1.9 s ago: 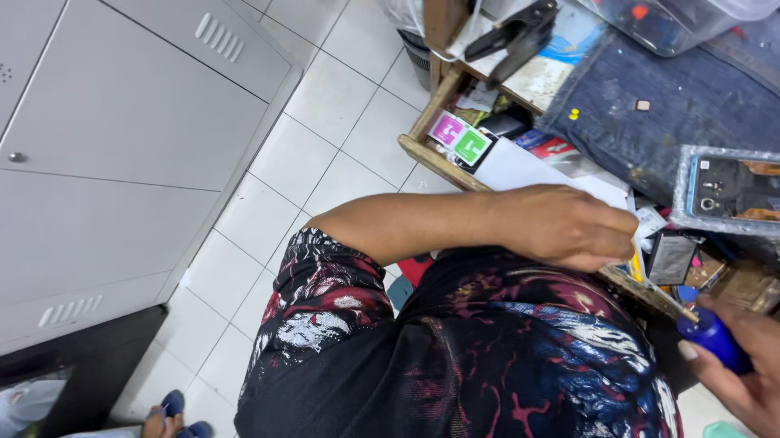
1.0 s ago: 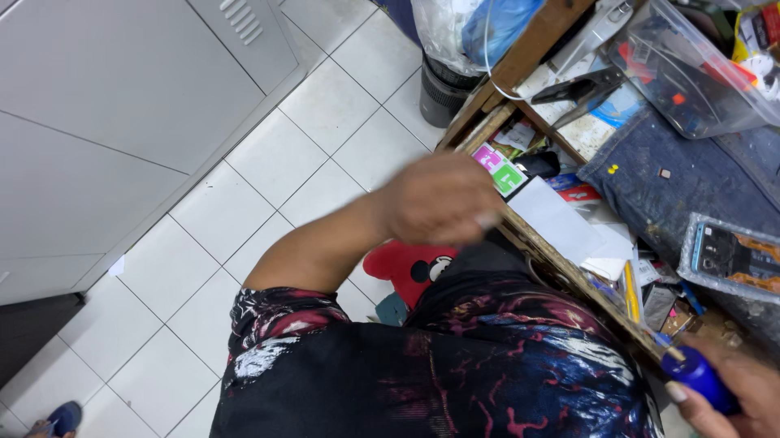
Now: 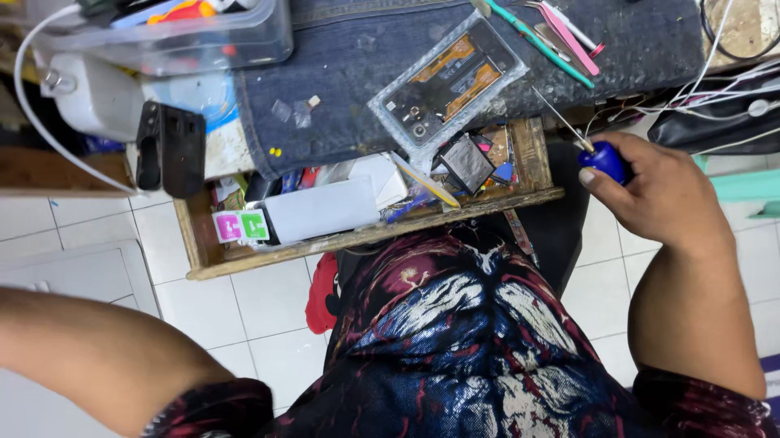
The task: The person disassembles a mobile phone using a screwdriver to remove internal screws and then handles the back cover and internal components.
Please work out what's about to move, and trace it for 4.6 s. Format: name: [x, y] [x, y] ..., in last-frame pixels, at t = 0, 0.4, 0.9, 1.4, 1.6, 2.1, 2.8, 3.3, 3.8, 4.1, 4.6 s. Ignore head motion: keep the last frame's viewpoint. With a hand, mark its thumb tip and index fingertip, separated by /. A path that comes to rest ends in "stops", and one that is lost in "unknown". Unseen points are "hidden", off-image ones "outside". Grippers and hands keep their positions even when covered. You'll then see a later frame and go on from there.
blue electric screwdriver tool: [604, 163] [582, 126] [551, 118] [535, 108] [531, 108] [528, 105] [520, 100] stops
opened phone on bubble wrap: [448, 85] [448, 85] [450, 86] [459, 85] [459, 86] [459, 85] [459, 81] [457, 78] [458, 75] stops
left hand: [82, 225]/[30, 220] [372, 188]/[360, 139] [450, 182]/[465, 94] [493, 177]/[476, 68] [491, 175]/[474, 76] [490, 171]/[475, 81] [488, 169]/[473, 85] stops
right hand: [586, 171]/[599, 137] [570, 135]/[581, 110] [539, 125]/[556, 103] [521, 119]/[548, 98] [516, 117]/[542, 96] [514, 116]/[539, 99] [508, 114]/[532, 95] [503, 109]/[528, 92] stops

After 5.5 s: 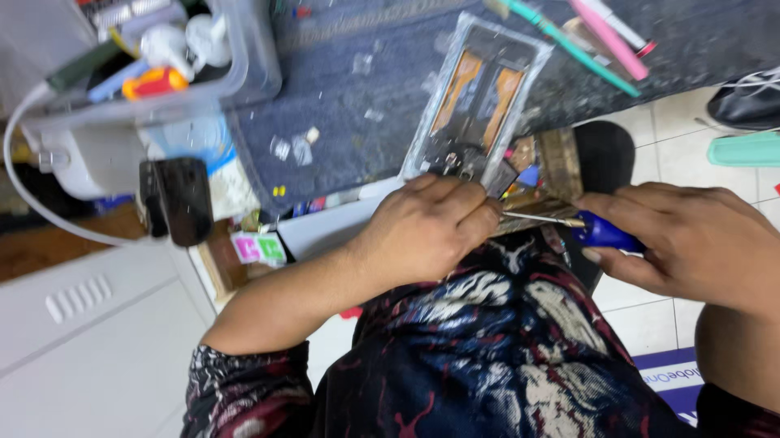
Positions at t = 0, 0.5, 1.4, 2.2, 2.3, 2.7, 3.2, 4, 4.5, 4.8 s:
blue electric screwdriver tool: [607, 232] [590, 280] [609, 269] [679, 229] [686, 204] [639, 130] [587, 104] [578, 96] stops
opened phone on bubble wrap: [477, 105] [477, 105] [477, 105] [507, 86] [495, 67] [509, 73] [490, 79] [484, 77] stops
left hand: [484, 230]/[490, 205] [463, 289]/[461, 283] [367, 214]/[368, 223] [450, 115]/[529, 37] [460, 117]/outside [527, 118]/[473, 21] [496, 143]/[478, 68] stops
right hand: [591, 256]/[584, 193] [586, 309]/[555, 244] [590, 288]/[591, 233] [651, 247]/[672, 194] [659, 222]/[682, 170] [616, 144]/[645, 125] [567, 116]/[608, 100] [558, 110]/[593, 93] stops

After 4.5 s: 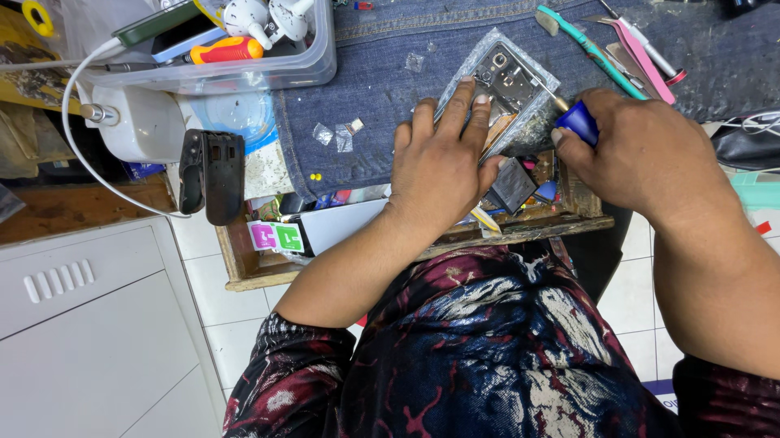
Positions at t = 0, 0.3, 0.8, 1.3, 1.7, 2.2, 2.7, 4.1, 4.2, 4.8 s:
blue electric screwdriver tool: [578, 123] [574, 123] [573, 121] [574, 121] [574, 120] [598, 179] [625, 215] [642, 209] stops
opened phone on bubble wrap: [491, 103] [490, 103] [490, 103] [490, 102] [490, 102] [508, 115] stops
left hand: [496, 167]/[482, 99] [496, 166]/[480, 101] [497, 165]/[480, 100] [496, 164]/[480, 99] [496, 164]/[480, 99] [506, 146]/[489, 111] [422, 127]/[415, 130] outside outside outside
right hand: [560, 136]/[590, 120] [557, 135]/[588, 120] [555, 133]/[586, 118] [557, 134]/[589, 119] [555, 132]/[585, 118] [579, 199]/[589, 147] [612, 237]/[616, 178] [625, 226]/[629, 191] stops

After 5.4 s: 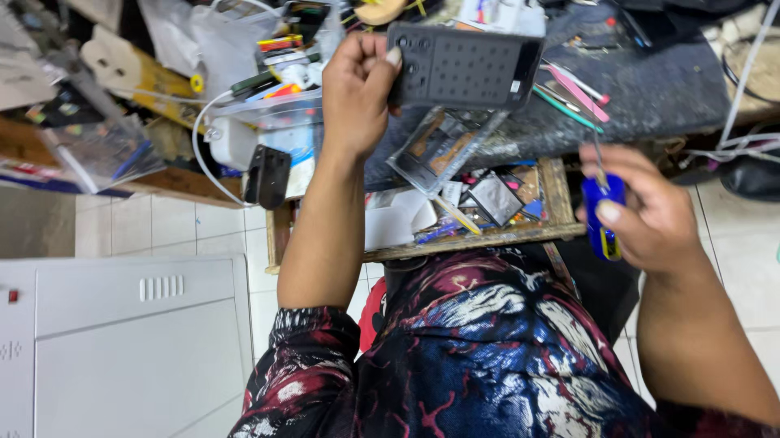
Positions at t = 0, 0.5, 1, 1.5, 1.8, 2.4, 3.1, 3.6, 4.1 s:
blue electric screwdriver tool: [603, 213] [501, 212] [508, 212] [498, 217] [494, 220] [493, 223] [491, 222] [495, 226] [491, 187]
black dotted phone back cover: [464, 68] [422, 120] [375, 100] [366, 106] [373, 105] [368, 109] [334, 128] [311, 141] [355, 162]
left hand: [394, 52]/[389, 56] [393, 156]/[431, 79] [294, 112]/[384, 66] [296, 122]/[376, 74] [300, 120]/[383, 73] [298, 126]/[382, 81] unknown
right hand: [604, 207]/[592, 175] [506, 179]/[479, 164] [496, 220]/[500, 185] [486, 224]/[489, 189] [482, 227]/[485, 194] [479, 230]/[483, 195] [477, 231]/[483, 195] [483, 225]/[477, 195] [491, 140]/[478, 143]

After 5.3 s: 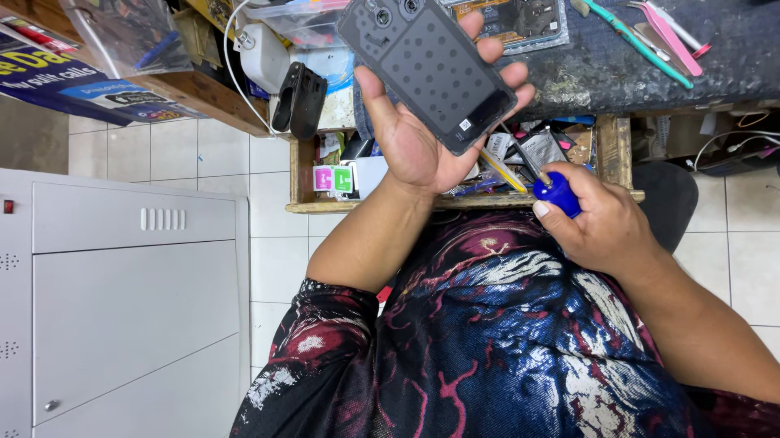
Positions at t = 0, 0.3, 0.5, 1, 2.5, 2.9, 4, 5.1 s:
blue electric screwdriver tool: [557, 195] [550, 198] [549, 200] [553, 199] [550, 206] [543, 202] stops
black dotted phone back cover: [427, 66] [423, 68] [428, 68] [438, 67] [437, 71] [440, 74] [416, 71] [406, 69]
left hand: [351, 75]/[470, 32] [348, 79]/[465, 34] [351, 81]/[470, 34] [362, 62]/[480, 34] [361, 56]/[483, 37] [360, 60]/[486, 37] [341, 83]/[461, 34] [330, 113]/[439, 35]
right hand: [539, 206]/[547, 169] [532, 210]/[540, 173] [530, 214]/[537, 175] [534, 212]/[544, 169] [531, 219]/[541, 174] [525, 217]/[537, 172] [524, 217]/[537, 171] [519, 218]/[529, 171]

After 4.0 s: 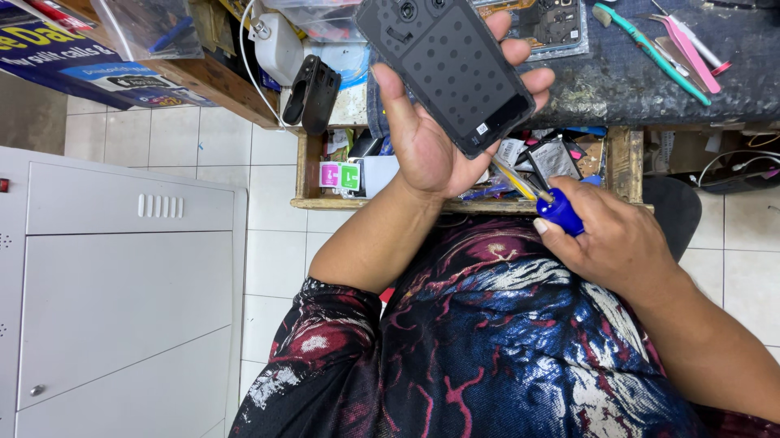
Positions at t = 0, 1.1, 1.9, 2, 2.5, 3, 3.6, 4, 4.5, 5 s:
blue electric screwdriver tool: [559, 212] [555, 208] [548, 202] [552, 202] [558, 216] [594, 204] [592, 173] [595, 165] [602, 172] [611, 178]
black dotted phone back cover: [445, 68] [436, 66] [455, 72] [450, 70] [446, 68] [499, 118] [534, 195] [485, 138] [517, 114] [523, 122]
left hand: [367, 76]/[494, 33] [354, 106]/[473, 32] [375, 122]/[487, 38] [371, 121]/[482, 36] [377, 108]/[477, 28] [496, 136]/[519, 88] [479, 164]/[527, 148] [492, 130]/[490, 131] [524, 129]/[539, 93] [518, 132]/[537, 107]
right hand: [541, 223]/[557, 177] [536, 223]/[549, 177] [531, 217]/[542, 170] [534, 218]/[546, 170] [542, 230]/[548, 185] [606, 197]/[583, 157] [579, 149]/[565, 126] [583, 175]/[593, 135] [585, 178]/[604, 155] [594, 184]/[616, 158]

